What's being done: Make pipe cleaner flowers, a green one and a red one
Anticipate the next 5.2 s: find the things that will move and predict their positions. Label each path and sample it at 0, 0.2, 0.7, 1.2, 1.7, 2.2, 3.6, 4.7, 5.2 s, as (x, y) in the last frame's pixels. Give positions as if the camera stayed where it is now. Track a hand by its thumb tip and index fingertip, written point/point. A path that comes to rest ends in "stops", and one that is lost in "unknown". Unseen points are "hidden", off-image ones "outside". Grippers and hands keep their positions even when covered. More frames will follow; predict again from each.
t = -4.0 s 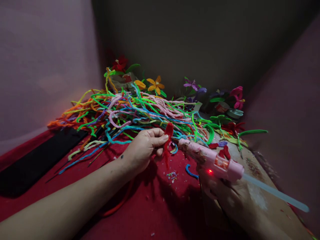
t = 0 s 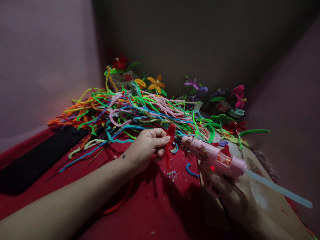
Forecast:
pink hot glue gun: (217, 158) (218, 159) (214, 161) (212, 163) (216, 161) (289, 181) hidden (287, 203) (287, 203)
red pipe cleaner petal: (170, 136) (170, 135) (169, 134) (169, 134) (166, 133) (169, 132) (174, 135) (180, 142) (181, 142)
red pipe cleaner petal: (223, 155) (223, 155) (223, 155) (223, 155) (223, 155) (223, 155) (225, 141) (191, 143) (190, 143)
left hand: (173, 138)/(166, 145) (173, 137)/(166, 143) (171, 136)/(164, 142) (171, 135)/(165, 142) (169, 134)/(164, 141) (172, 136)/(165, 139) (176, 137)/(170, 145) (183, 147)/(174, 152) (183, 148)/(173, 153)
right hand: (204, 168)/(203, 176) (205, 170)/(201, 171) (203, 172)/(203, 181) (203, 172)/(197, 167) (206, 173)/(195, 155) (262, 187)/(258, 181) (221, 140)/(220, 143) (189, 146)/(182, 143) (189, 148)/(181, 143)

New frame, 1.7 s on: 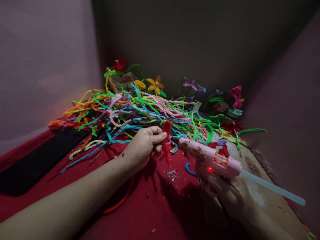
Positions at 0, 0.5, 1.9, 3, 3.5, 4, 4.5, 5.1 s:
pink hot glue gun: (214, 159) (272, 175) hidden (278, 195) stops
red pipe cleaner petal: (166, 133) (169, 132) (174, 135) (180, 142) (181, 142) (180, 143) stops
red pipe cleaner petal: (222, 154) (222, 154) (222, 140) (190, 142) (189, 143) (188, 143) stops
left hand: (169, 134)/(164, 140) (172, 136)/(165, 139) (176, 137)/(170, 145) (183, 146)/(174, 152) (182, 147)/(173, 153) (182, 148)/(173, 154) (182, 149)/(174, 155) (184, 151)/(176, 158)
right hand: (205, 171)/(195, 154) (260, 185)/(256, 179) (220, 140)/(219, 142) (189, 145)/(182, 143) (188, 148)/(181, 142) (186, 148)/(178, 142) stops

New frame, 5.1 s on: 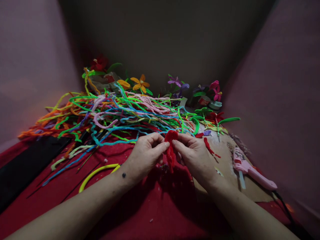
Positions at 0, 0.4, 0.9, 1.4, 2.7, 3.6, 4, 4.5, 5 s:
red pipe cleaner petal: (169, 139) (168, 138) (168, 137) (168, 139) (172, 138) (168, 147) (166, 147) (169, 192) (221, 150)
red pipe cleaner petal: (173, 137) (172, 137) (173, 137) (172, 140) (175, 140) (172, 148) (169, 149) (174, 189) (229, 146)
left hand: (171, 144)/(165, 151) (170, 142)/(165, 150) (169, 140)/(167, 146) (170, 139)/(168, 132) (170, 147)/(168, 124) (169, 143)/(169, 143) (140, 109)/(139, 118) (165, 138)/(164, 132) unknown
right hand: (172, 141)/(165, 138) (172, 141)/(164, 138) (166, 146)/(163, 149) (168, 150)/(166, 156) (175, 144)/(171, 144) (179, 147)/(172, 140) (179, 146)/(171, 142) (171, 198)/(161, 198) (210, 182)/(187, 186)

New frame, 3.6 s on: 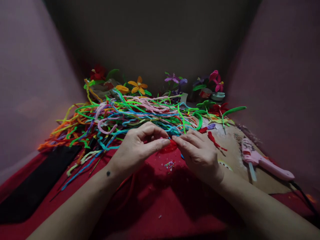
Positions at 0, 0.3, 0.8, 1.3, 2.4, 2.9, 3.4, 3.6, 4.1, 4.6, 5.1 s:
red pipe cleaner petal: (168, 145) (166, 145) (169, 189) (210, 145) (167, 140) (166, 143) (167, 144) (167, 145) (167, 146) (170, 137) (168, 143)
red pipe cleaner petal: (171, 146) (169, 147) (174, 186) (218, 140) (170, 142) (170, 144) (169, 145) (169, 146) (170, 147) (175, 138) (172, 144)
left hand: (168, 141)/(168, 142) (135, 111)/(134, 120) (163, 137)/(162, 131) unknown
right hand: (179, 144)/(172, 138) (180, 144)/(171, 140) (170, 195)/(161, 196) (198, 179)/(177, 183) (169, 147)/(170, 158) (169, 153)/(168, 157) (169, 152)/(167, 153) (169, 154)/(168, 155) (169, 154)/(170, 158) (173, 148)/(176, 151) (171, 153)/(174, 157)

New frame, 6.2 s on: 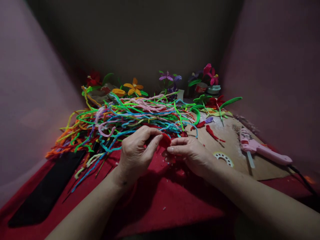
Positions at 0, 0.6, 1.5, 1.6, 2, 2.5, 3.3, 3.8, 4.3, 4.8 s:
red pipe cleaner petal: (165, 141) (167, 130) (168, 140) (169, 141) (169, 145) (168, 146) hidden hidden hidden hidden
red pipe cleaner petal: (167, 141) (172, 130) (172, 140) (173, 142) (172, 145) (172, 146) hidden hidden hidden hidden
red pipe cleaner petal: (200, 125) (200, 125) (200, 125) (200, 125) (200, 125) (201, 122) (205, 131) (191, 135) (190, 136) (195, 141)
left hand: (161, 137)/(163, 139) (169, 140)/(169, 142) (161, 144)/(159, 147) (161, 146)/(160, 148) (163, 147)/(161, 148) (162, 141)/(160, 145) (203, 141)/(199, 153) (194, 143)/(197, 152) (190, 141)/(188, 151) (199, 148)/(193, 151)
right hand: (167, 151)/(170, 150) (173, 141)/(174, 143) (258, 130)/(255, 123) (288, 121)/(290, 112) (215, 122)/(213, 123) (203, 118)/(203, 117) (203, 135)/(201, 127) (195, 139)/(190, 140) (223, 117)/(216, 114) (215, 134)/(214, 133)

